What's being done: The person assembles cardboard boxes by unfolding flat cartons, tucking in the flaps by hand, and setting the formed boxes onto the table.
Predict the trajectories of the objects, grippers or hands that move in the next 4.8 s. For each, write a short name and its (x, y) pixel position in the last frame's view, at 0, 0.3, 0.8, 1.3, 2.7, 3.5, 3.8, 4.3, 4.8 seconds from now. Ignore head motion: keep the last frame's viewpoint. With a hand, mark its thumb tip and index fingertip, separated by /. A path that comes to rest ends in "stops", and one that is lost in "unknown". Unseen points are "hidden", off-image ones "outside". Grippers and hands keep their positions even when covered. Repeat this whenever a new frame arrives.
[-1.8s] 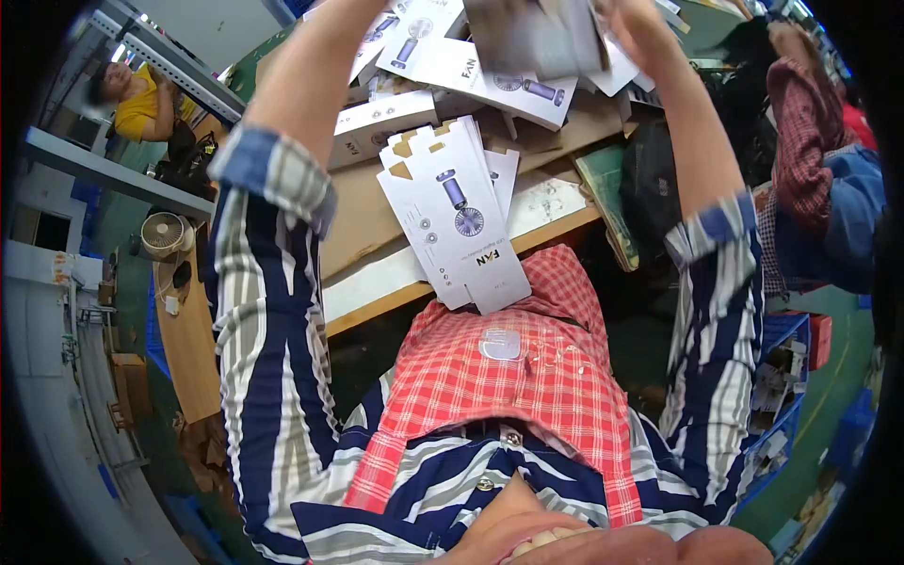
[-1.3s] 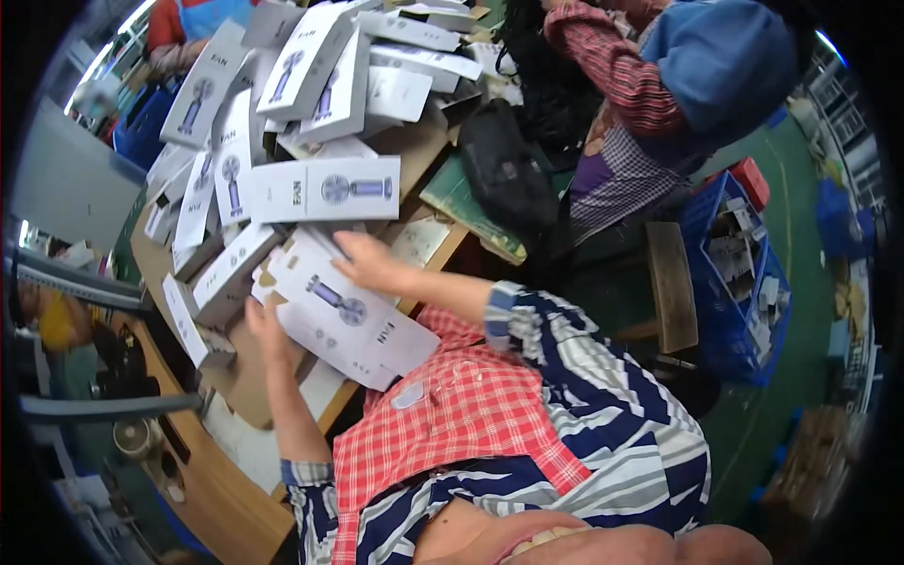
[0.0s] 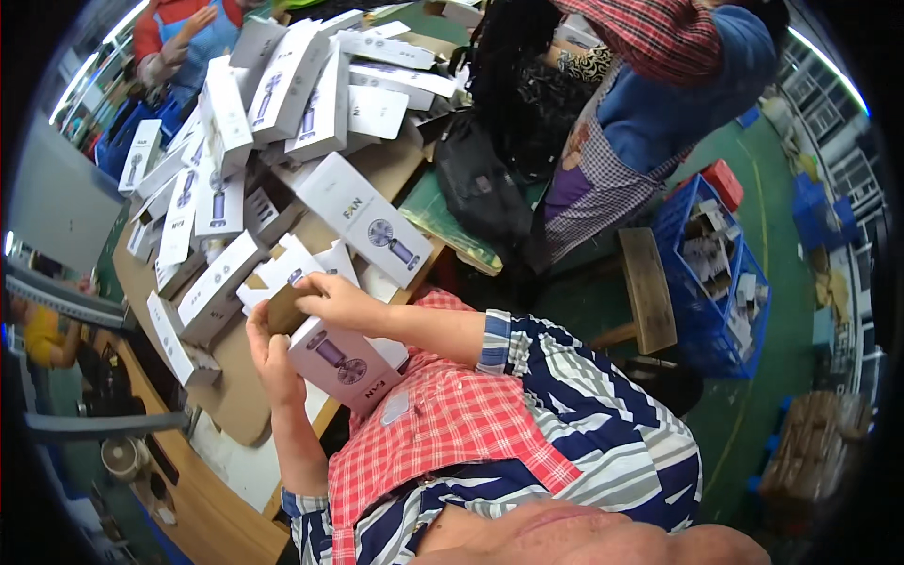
white fan box: (333, 353) (341, 349) (348, 358) (274, 272) hidden hidden hidden hidden hidden
white fan box: (287, 271) (287, 271) (287, 271) (287, 271) (321, 351) (340, 352) (349, 356) (258, 201) (460, 237)
white fan box: hidden hidden hidden hidden (289, 280) (289, 280) (289, 280) (289, 280) (327, 321)
left hand: (283, 339)/(267, 301) (282, 319)/(283, 290) (288, 338)/(299, 340) (213, 344)/(213, 325) (261, 336)/(261, 312) (293, 333)/(293, 311) (300, 333)/(314, 335) (206, 353)/(201, 339) (284, 307)/(255, 308)
right hand: (300, 299)/(296, 292) (318, 303)/(303, 299) (323, 332)/(315, 316) (279, 230)/(274, 205) (309, 328)/(298, 293) (323, 302)/(306, 301) (330, 315)/(322, 302) (310, 166)/(302, 157) (312, 301)/(315, 257)

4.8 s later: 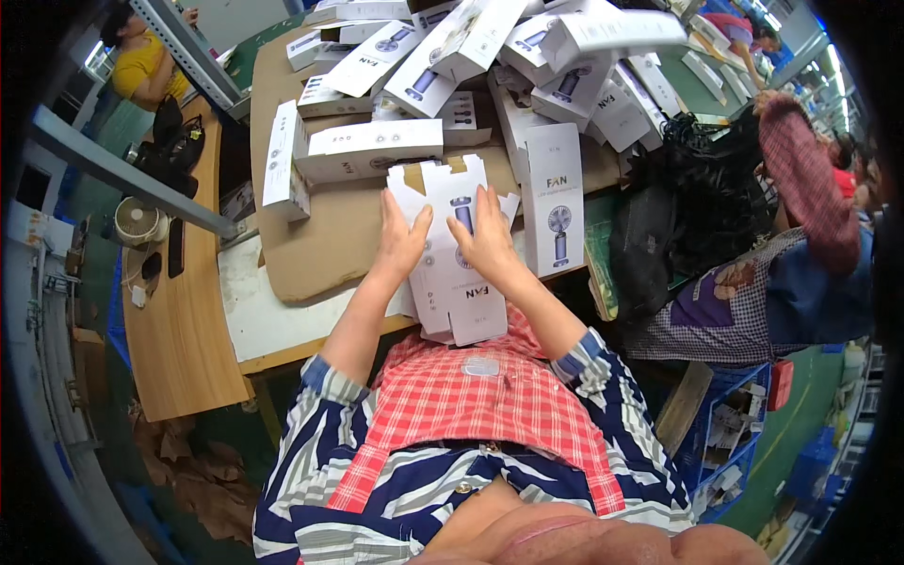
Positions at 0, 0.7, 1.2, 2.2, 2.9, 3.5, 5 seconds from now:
white fan box: (452, 251) (469, 273) (478, 289) (501, 217) hidden hidden hidden
white fan box: hidden (459, 178) (459, 178) (459, 178) (447, 241) (450, 289) (460, 289)
left hand: (423, 210)/(388, 188) (434, 234)/(435, 198) (446, 233)/(464, 205) (357, 188)/(369, 170) (399, 215)/(384, 194) (399, 234)/(413, 206) (435, 279)/(443, 254)
right hand: (454, 225)/(484, 190) (484, 218)/(477, 200) (501, 242)/(481, 227) (554, 194)/(554, 159) (460, 231)/(485, 191) (465, 279)/(462, 246) (471, 280)/(451, 231)

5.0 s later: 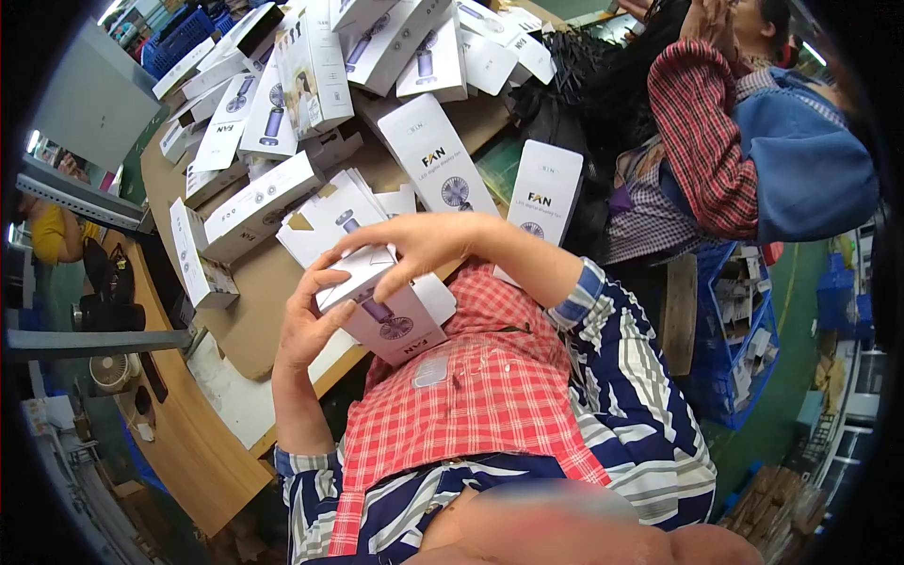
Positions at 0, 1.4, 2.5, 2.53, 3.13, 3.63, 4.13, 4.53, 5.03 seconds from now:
white fan box: (336, 215) (336, 215) (363, 301) (364, 306) (394, 289) (404, 299) (396, 306) (300, 90) hidden
white fan box: hidden hidden (338, 216) (338, 216) (338, 216) (338, 216) (338, 216) (338, 216) (375, 259)
left hand: (352, 305)/(348, 279) (309, 283)/(304, 266) (300, 265)/(297, 241) (300, 269)/(298, 243) (363, 261)/(352, 216) (366, 264)/(372, 231) (353, 267)/(374, 263) (210, 276)/(206, 254) (324, 231)/(292, 229)
right hand: (380, 292)/(346, 255) outside (352, 280)/(339, 260) (355, 285)/(341, 267) (385, 214)/(382, 210) (395, 236)/(376, 223) (383, 258)/(374, 239) (411, 53)/(405, 36) (356, 225)/(371, 187)

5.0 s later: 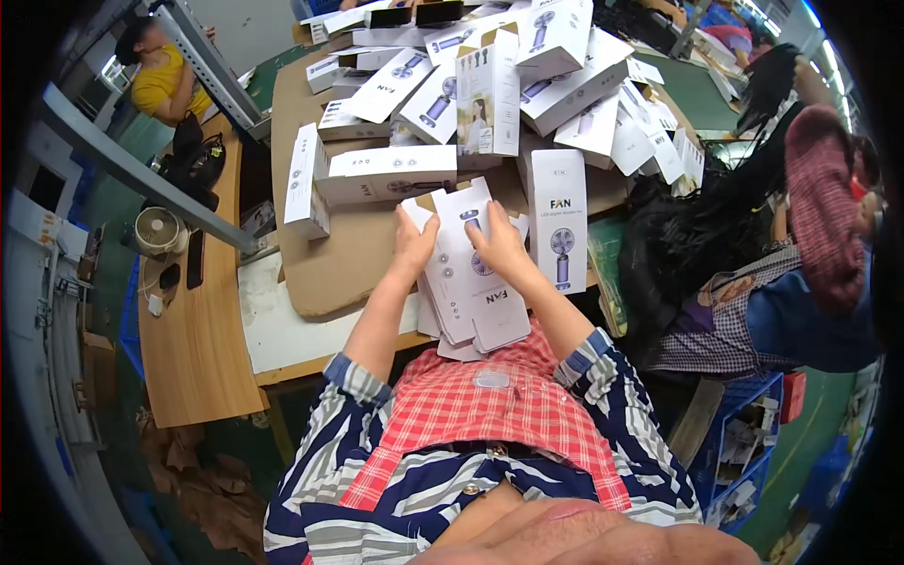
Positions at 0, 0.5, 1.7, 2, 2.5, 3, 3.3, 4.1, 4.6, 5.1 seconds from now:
white fan box: (469, 266) (469, 286) (479, 318) (479, 246) hidden hidden hidden hidden hidden hidden
white fan box: hidden (443, 222) (443, 222) (443, 222) (466, 268) (475, 300) (478, 304) (478, 304) (434, 97) (434, 97)
white fan box: hidden hidden hidden hidden hidden (447, 219) (447, 219) (447, 219) (473, 264) (466, 270)
left hand: (435, 220)/(404, 204) (429, 236)/(436, 214) (471, 265)/(482, 268) (370, 223)/(379, 204) (433, 224)/(400, 208) (456, 270)/(477, 240) (468, 270)/(471, 231) (431, 260)/(451, 247) (402, 232)/(404, 221) (422, 227)/(403, 216)
right hand: (468, 229)/(493, 203) (490, 253)/(489, 235) (500, 276)/(492, 257) (536, 216)/(524, 178) (473, 229)/(496, 200) (500, 248)/(509, 210) (518, 234)/(498, 234) (500, 293)/(479, 244) (472, 241)/(484, 233) (471, 224)/(488, 214)

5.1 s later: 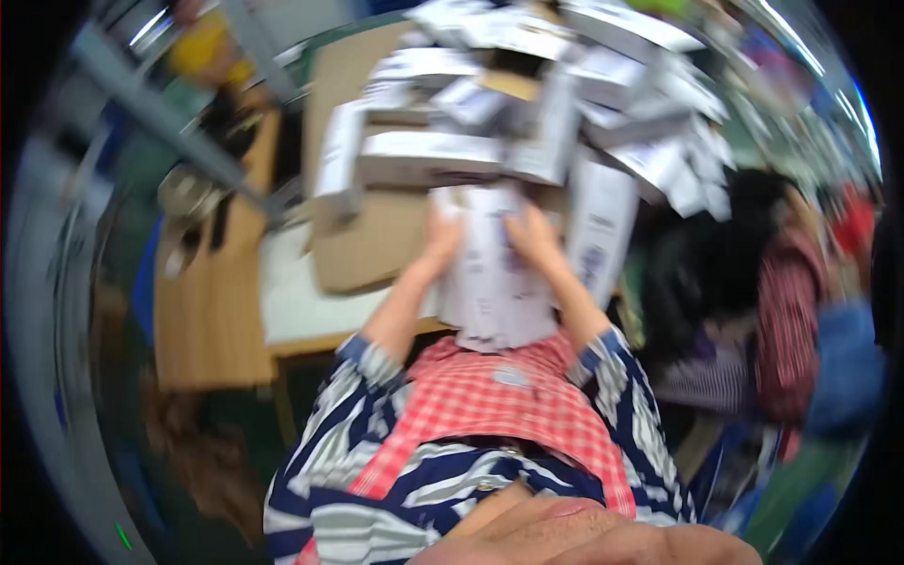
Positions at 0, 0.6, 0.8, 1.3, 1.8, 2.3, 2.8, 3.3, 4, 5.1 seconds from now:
white fan box: (492, 266) (498, 288) (502, 296) (497, 301) (483, 298) (696, 49) hidden hidden hidden hidden
white fan box: hidden hidden hidden (478, 210) (478, 210) (489, 267) (481, 261) (502, 284) (526, 295) (541, 41)
white fan box: hidden hidden hidden hidden hidden hidden hidden (460, 215) (460, 215) (481, 271)
left hand: (452, 219)/(434, 206) (481, 228)/(496, 206) (490, 239)/(503, 209) (481, 250)/(499, 230) (450, 244)/(469, 237) (446, 214)/(431, 200) (454, 223)/(421, 200) (478, 249)/(495, 221) (484, 256)/(498, 254) (446, 221)/(434, 208)
right hand: (501, 221)/(518, 213) (540, 244)/(538, 210) (535, 226)/(532, 208) (523, 247)/(507, 237) (507, 282)/(494, 234) (509, 219)/(527, 199) (495, 246)/(524, 203) (521, 230)/(526, 207) (530, 257)/(514, 252) (494, 224)/(507, 199)

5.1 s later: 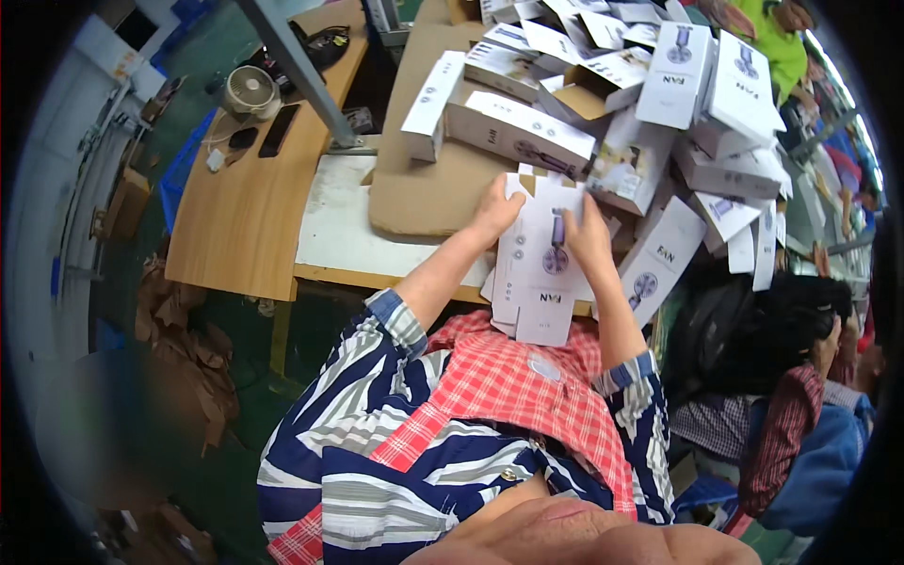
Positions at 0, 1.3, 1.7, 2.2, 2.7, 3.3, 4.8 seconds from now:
white fan box: (540, 254) (549, 295) (544, 284) hidden hidden hidden hidden
white fan box: hidden (550, 187) (550, 187) (550, 187) (536, 254) (557, 284) (757, 131)
left hand: (522, 194)/(513, 178) (561, 238)/(578, 240) (542, 226)/(558, 228) (498, 183)/(502, 170) (520, 206)/(506, 175) (548, 245)/(566, 216) (483, 194)/(488, 179)
right hand: (568, 214)/(587, 194) (598, 254)/(585, 243) (584, 264)/(582, 225) (598, 251)/(614, 236) (575, 240)/(588, 224) (598, 236)/(589, 224) (583, 234)/(572, 229)

